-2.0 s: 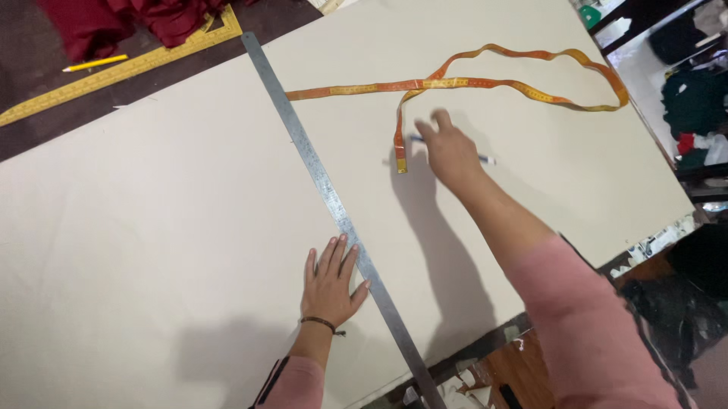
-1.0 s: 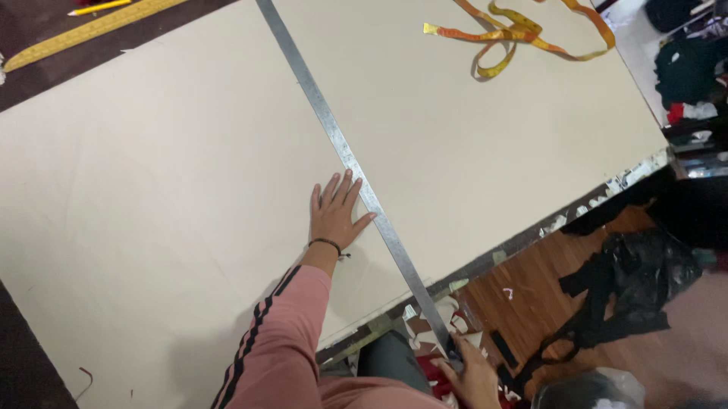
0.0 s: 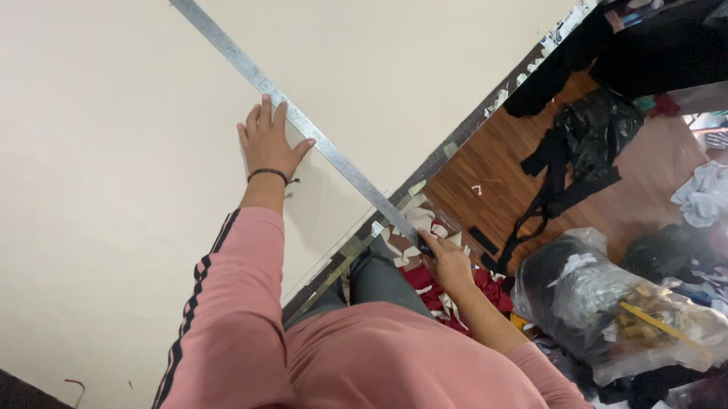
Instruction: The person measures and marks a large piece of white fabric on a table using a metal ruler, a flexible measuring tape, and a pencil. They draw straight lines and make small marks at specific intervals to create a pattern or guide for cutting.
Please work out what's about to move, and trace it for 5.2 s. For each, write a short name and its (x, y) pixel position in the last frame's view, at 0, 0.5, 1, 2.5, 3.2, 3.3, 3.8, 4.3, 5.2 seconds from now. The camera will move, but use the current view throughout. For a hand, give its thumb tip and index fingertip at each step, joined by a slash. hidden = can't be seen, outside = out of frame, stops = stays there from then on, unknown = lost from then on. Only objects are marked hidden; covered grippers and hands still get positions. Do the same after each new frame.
long metal ruler: (279, 100) (288, 100) (277, 92) (300, 104) (262, 67) (261, 67) (281, 85) (304, 111) (357, 60)
blue pencil: (425, 250) (427, 246) (430, 246) (400, 170) (302, 90) (298, 87) (316, 101) (402, 179) (492, 138)
left hand: (312, 143)/(283, 105) (314, 139)/(279, 103) (314, 137)/(279, 100) (317, 139)/(279, 99) (315, 138)/(279, 100) (314, 138)/(279, 101) (316, 137)/(281, 100) (316, 141)/(282, 100) (268, 249)/(246, 226)
right hand: (422, 258)/(420, 232) (426, 254)/(425, 228) (428, 253)/(426, 227) (400, 166)/(396, 168) (298, 92)/(295, 76) (293, 90)/(290, 73) (312, 101)/(309, 91) (402, 181)/(399, 173) (485, 170)/(488, 155)

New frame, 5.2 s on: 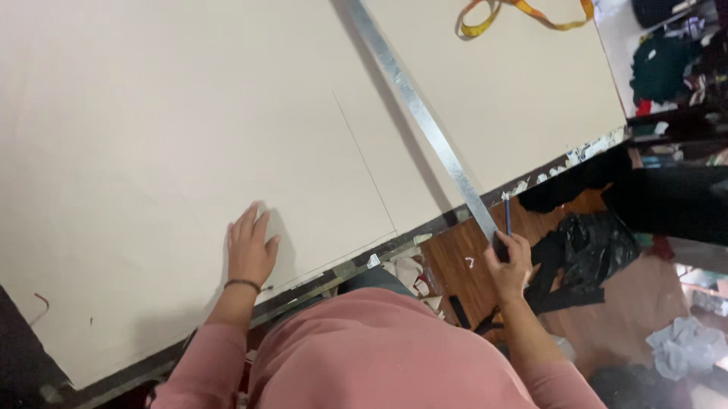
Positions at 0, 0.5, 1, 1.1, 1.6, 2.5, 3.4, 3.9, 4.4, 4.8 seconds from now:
long metal ruler: (421, 114) (388, 37) (444, 133) stops
orange and yellow measuring tape: (521, 7) (521, 7) (521, 7) (521, 7) (521, 7) (521, 7) (521, 7) (521, 7) outside outside
blue pencil: (507, 218) (441, 158) (255, 214) (217, 230) (23, 266) outside outside hidden hidden hidden
left hand: (277, 241)/(267, 214) (248, 327)/(229, 314) (202, 356)/(184, 351) (167, 364)/(152, 357) outside outside (5, 383)/(24, 381) (195, 322)/(194, 307) unknown
right hand: (492, 244)/(499, 232) (431, 195)/(430, 172) (257, 240)/(236, 232) (225, 263)/(194, 259) outside outside (63, 373)/(57, 358) (378, 167)/(379, 166) outside (442, 73)/(435, 62)

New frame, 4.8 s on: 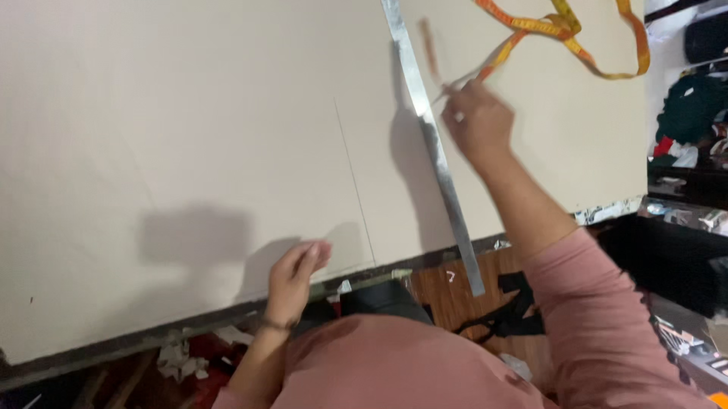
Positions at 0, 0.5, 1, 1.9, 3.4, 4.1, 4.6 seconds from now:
orange and yellow measuring tape: (548, 28) (451, 204) (449, 231) (460, 241) (452, 251) (456, 256) (454, 238)
left hand: (316, 248)/(325, 244) (353, 224)/(350, 224) (360, 236)/(348, 202) (365, 245)/(365, 220) (377, 267)/(375, 242) stops
right hand: (453, 106)/(448, 91) (371, 280)/(368, 264) (379, 293)/(373, 278) (384, 300)/(382, 287) (392, 322)/(388, 305) (402, 309)/(399, 294) (381, 232)/(376, 227)

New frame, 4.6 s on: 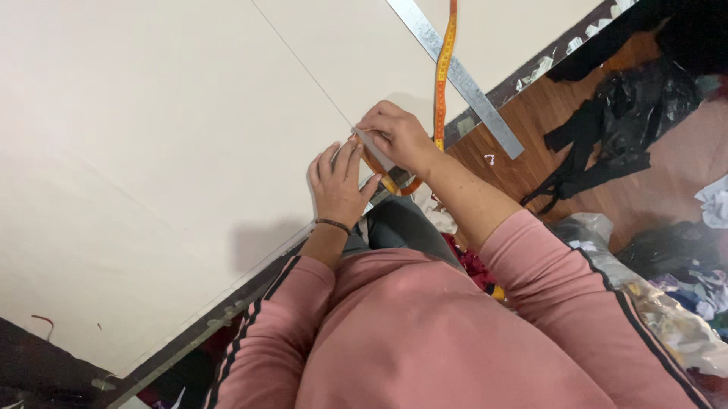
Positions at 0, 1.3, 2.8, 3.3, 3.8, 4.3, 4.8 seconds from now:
orange and yellow measuring tape: (440, 91) (441, 82) (442, 81) (441, 72) (438, 65) (439, 63) (442, 58)
short yellow pencil: (366, 131) (396, 133) (395, 132) (348, 96) (350, 95) stops
left hand: (381, 173)/(360, 145) (359, 147)/(336, 120) (353, 140)/(333, 110) (353, 139)/(331, 109) (351, 139)/(329, 110) (350, 139)/(329, 109) (339, 128)/(317, 95)
right hand: (368, 134)/(359, 130) (406, 137)/(396, 131) (406, 138)/(395, 132) (356, 100)/(346, 94) (331, 88)/(328, 93) (330, 93)/(327, 94) (367, 95)/(357, 89)

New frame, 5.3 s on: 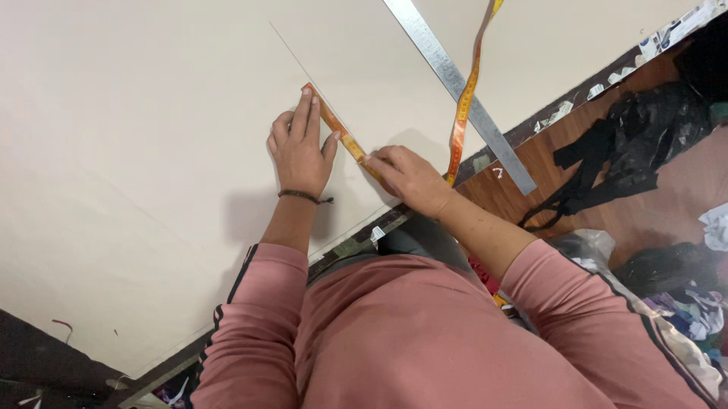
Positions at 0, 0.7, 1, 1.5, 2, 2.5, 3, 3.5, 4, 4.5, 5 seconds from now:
orange and yellow measuring tape: (464, 105) (464, 104) (463, 104) (464, 104) (463, 103) (464, 82) (466, 76) stops
short yellow pencil: (372, 158) (373, 168) (373, 168) (374, 169) (370, 156) (366, 132) (362, 107) (358, 81) (338, 105) (316, 83) (344, 84)
left hand: (336, 134)/(315, 98) (343, 139)/(319, 101) (344, 140)/(320, 101) (345, 142)/(321, 101) (345, 143)/(320, 102) (342, 142)/(315, 100) (343, 142)/(319, 104) (330, 126)/(302, 81) (314, 105)/(282, 60) stops
right hand: (377, 170)/(367, 157) (374, 187)/(361, 171) (375, 186)/(363, 171) (376, 186)/(365, 171) (377, 158)/(363, 148) (325, 82)/(311, 76) (317, 81)/(313, 82) (370, 86)/(360, 79) (355, 108)/(341, 100) (330, 91)/(316, 78) (351, 94)/(339, 81)

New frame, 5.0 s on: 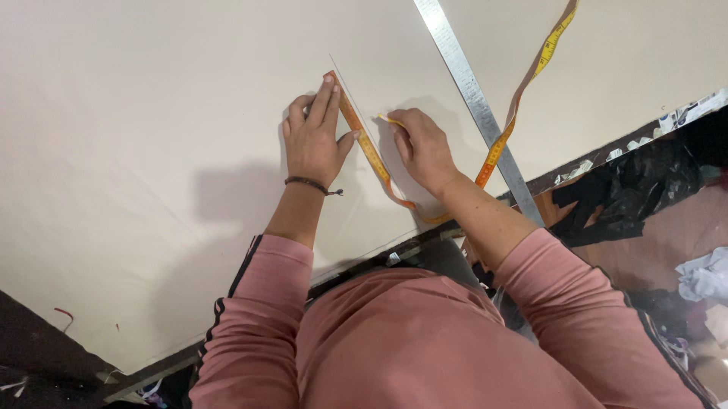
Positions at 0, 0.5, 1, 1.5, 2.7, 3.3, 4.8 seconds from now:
long metal ruler: (466, 82) (466, 82) (466, 82) (466, 82) (466, 82) (454, 49) (354, 41)
orange and yellow measuring tape: (508, 127) (509, 130) (510, 131) (508, 130) (526, 69) (542, 52) (403, 85)
short yellow pencil: (392, 120) (387, 158) (388, 159) (389, 159) hidden (499, 109) (461, 253)
left hand: (357, 134)/(337, 87) (359, 130)/(337, 84) (360, 129)/(338, 85) (360, 129)/(339, 86) (357, 132)/(337, 87) (339, 162)/(315, 119) (201, 278)/(197, 279)
right hand: (398, 130)/(389, 118) (385, 169)/(374, 158) (387, 169)/(376, 159) (387, 170)/(375, 159) (339, 65)/(334, 66) (493, 122)/(481, 114) (443, 279)/(452, 256)

